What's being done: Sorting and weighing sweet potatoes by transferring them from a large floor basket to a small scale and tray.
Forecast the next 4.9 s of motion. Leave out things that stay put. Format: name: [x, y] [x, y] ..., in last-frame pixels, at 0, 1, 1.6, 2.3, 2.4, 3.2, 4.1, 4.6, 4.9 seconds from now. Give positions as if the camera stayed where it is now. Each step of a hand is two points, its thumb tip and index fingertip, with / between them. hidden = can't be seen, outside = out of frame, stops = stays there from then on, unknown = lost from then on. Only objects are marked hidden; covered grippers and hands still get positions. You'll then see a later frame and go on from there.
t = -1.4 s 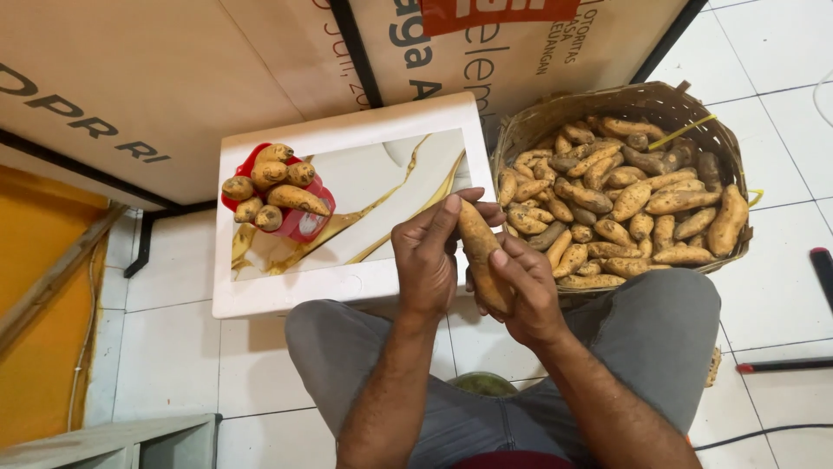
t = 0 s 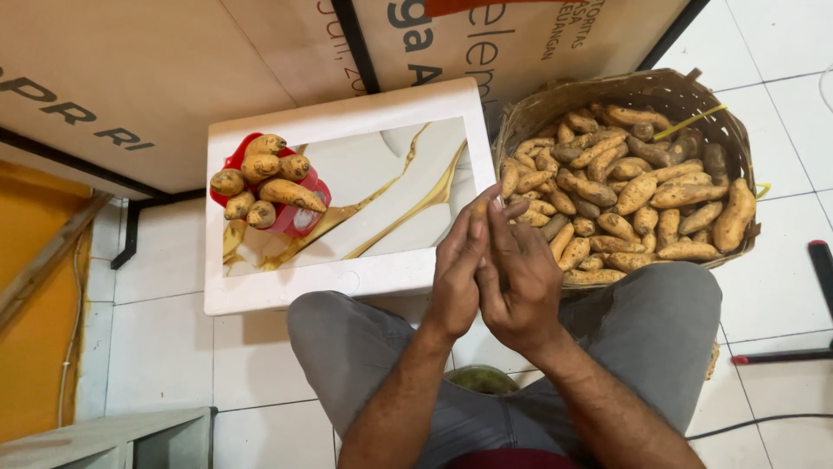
large tapered sweet potato: hidden [479, 259] [469, 257] [462, 254] [465, 254] [466, 257] [462, 290] [462, 249] [464, 248]
left hand: [480, 220]/[500, 185] [486, 238]/[503, 245] [479, 240]/[497, 238] [476, 238]/[488, 232] [478, 241]/[491, 235] [474, 239]/[490, 240] [470, 242]/[494, 256] [497, 245]/[488, 218] [500, 248]/[484, 216]
right hand: [481, 250]/[490, 203] [508, 200]/[506, 220] [507, 211]/[504, 212] [503, 212]/[503, 213] [506, 213]/[505, 216] [498, 220]/[498, 225] [501, 230]/[495, 227] [498, 228]/[509, 222] [501, 226]/[510, 220]

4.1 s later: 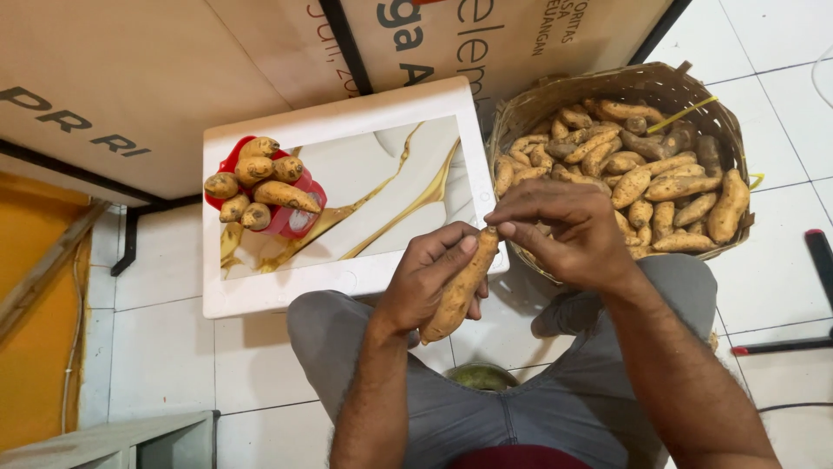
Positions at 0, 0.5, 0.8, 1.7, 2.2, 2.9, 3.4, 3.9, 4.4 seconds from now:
large tapered sweet potato: [459, 285] [459, 244] [460, 242] [459, 241] [463, 235] [476, 242] [460, 230] [459, 206] [466, 231]
left hand: [467, 237]/[491, 250] [494, 239]/[484, 212] [497, 242]/[480, 210] [495, 245]/[479, 212] [493, 238]/[475, 207] [499, 234]/[503, 210] [422, 186]/[465, 186] [504, 244]/[439, 156] [428, 202]/[414, 194]
right hand: [498, 224]/[491, 221] [495, 222]/[506, 216] [498, 220]/[507, 214] [497, 226]/[497, 217] [502, 225]/[510, 224] [516, 211]/[514, 207] [474, 249]/[474, 223] [489, 249]/[511, 226] [509, 252]/[528, 216]

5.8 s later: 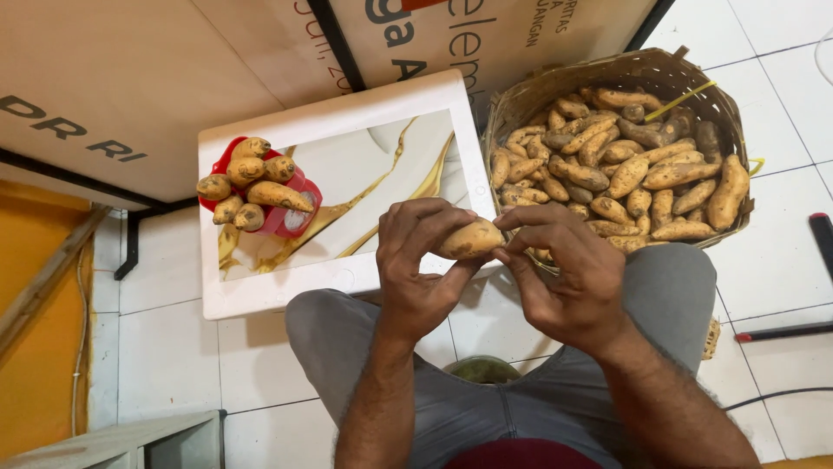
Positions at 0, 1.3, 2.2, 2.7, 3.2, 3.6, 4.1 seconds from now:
large tapered sweet potato: [463, 240] [461, 239] [463, 241] [466, 246] [461, 258] [470, 258] [480, 261]
left hand: [493, 249]/[473, 217] [490, 251]/[469, 214] [497, 253]/[470, 222] [500, 261]/[477, 220] [486, 270]/[486, 226] [486, 258]/[501, 255] [456, 222]/[498, 242]

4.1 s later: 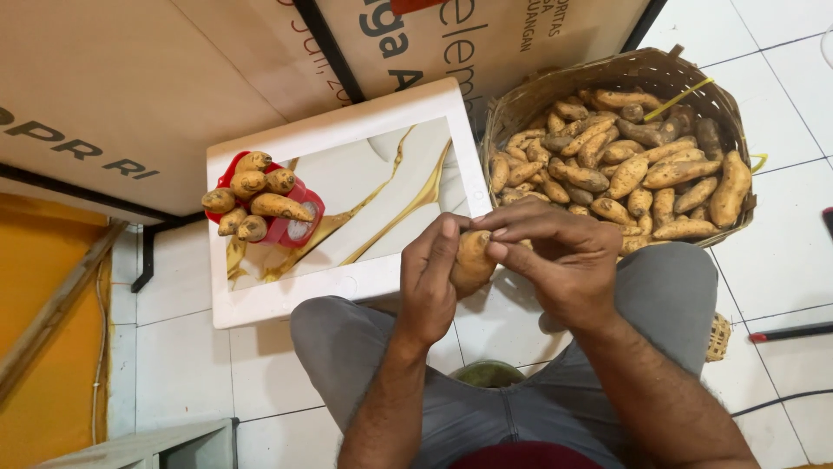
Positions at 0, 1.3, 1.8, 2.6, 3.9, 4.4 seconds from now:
large tapered sweet potato: [471, 261] [474, 239] [479, 231] [477, 239] [466, 251] [473, 233]
left hand: [446, 223]/[488, 241] [447, 201]/[467, 173] [495, 244]/[484, 167] [487, 236]/[489, 182] [414, 202]/[468, 198] [492, 248]/[454, 163]
right hand: [493, 251]/[495, 239] [459, 284]/[492, 210] [504, 249]/[474, 215] [505, 246]/[467, 233] [488, 262]/[451, 268] [470, 280]/[475, 200]

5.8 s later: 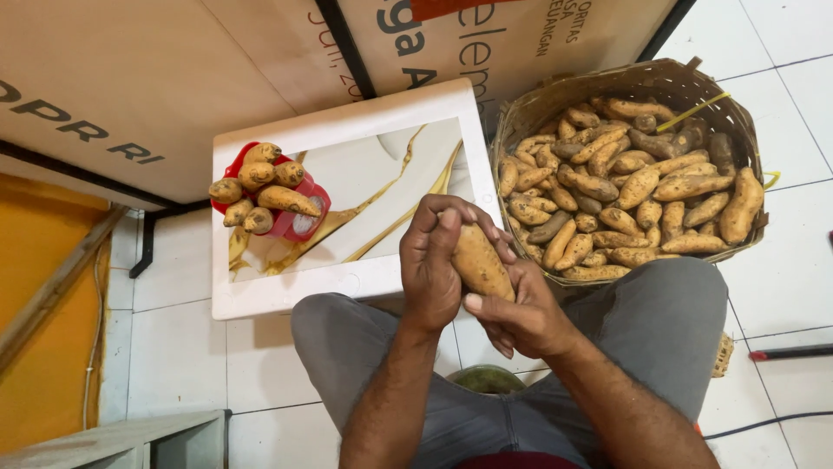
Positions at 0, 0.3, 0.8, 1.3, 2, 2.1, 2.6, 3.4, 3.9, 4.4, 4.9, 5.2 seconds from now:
large tapered sweet potato: [479, 262] [477, 254] [478, 246] [477, 226] [485, 229] [487, 228] [492, 239] [476, 248] [463, 246] stops
left hand: [451, 216]/[469, 220] [438, 206]/[461, 183] [466, 214]/[472, 196] [475, 224]/[457, 157] [479, 217]/[469, 153] [496, 232]/[467, 157] [466, 212]/[487, 172] [431, 203]/[470, 195] [404, 220]/[462, 202] [406, 219]/[468, 206] stops
right hand: [475, 305]/[480, 314] [500, 257]/[465, 238] [490, 262]/[488, 254] [495, 256]/[475, 212] [494, 265]/[488, 215] [496, 264]/[490, 212] [508, 257]/[479, 244] [512, 251]/[473, 235] [493, 254]/[492, 235] [506, 236]/[492, 239] [495, 245]/[490, 247] [508, 240]/[494, 248]

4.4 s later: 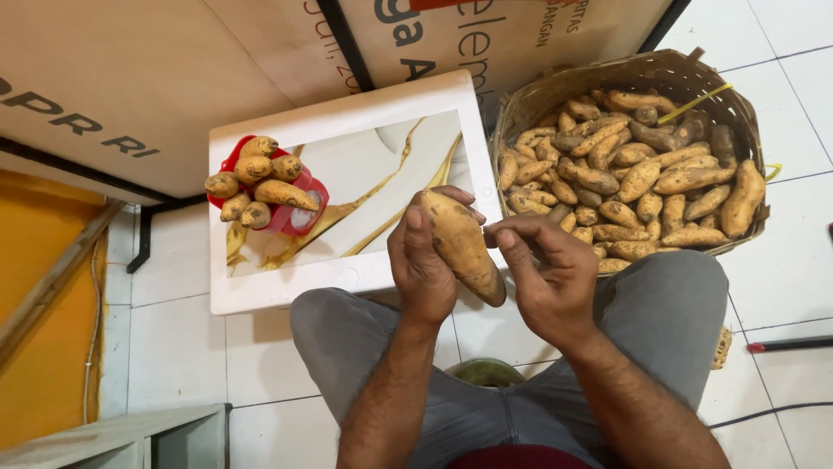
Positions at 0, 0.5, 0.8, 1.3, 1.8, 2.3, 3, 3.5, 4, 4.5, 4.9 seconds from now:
left hand: [398, 214]/[463, 200] [401, 216]/[462, 203] [401, 213]/[464, 200] [403, 218]/[456, 200] [409, 232]/[461, 207] [381, 222]/[448, 204] [402, 225]/[461, 208] [396, 220]/[451, 205] [397, 219]/[451, 202] [390, 213]/[452, 198] [386, 208]/[450, 188]
right hand: [502, 230]/[488, 234] [490, 239]/[486, 242] [504, 234]/[489, 243] [485, 246]/[479, 240] [486, 249]/[486, 248] [509, 251]/[497, 271] [498, 235]/[486, 247] [481, 242]/[478, 242] [482, 241]/[478, 244] [482, 248]/[479, 240] [482, 249]/[480, 240]

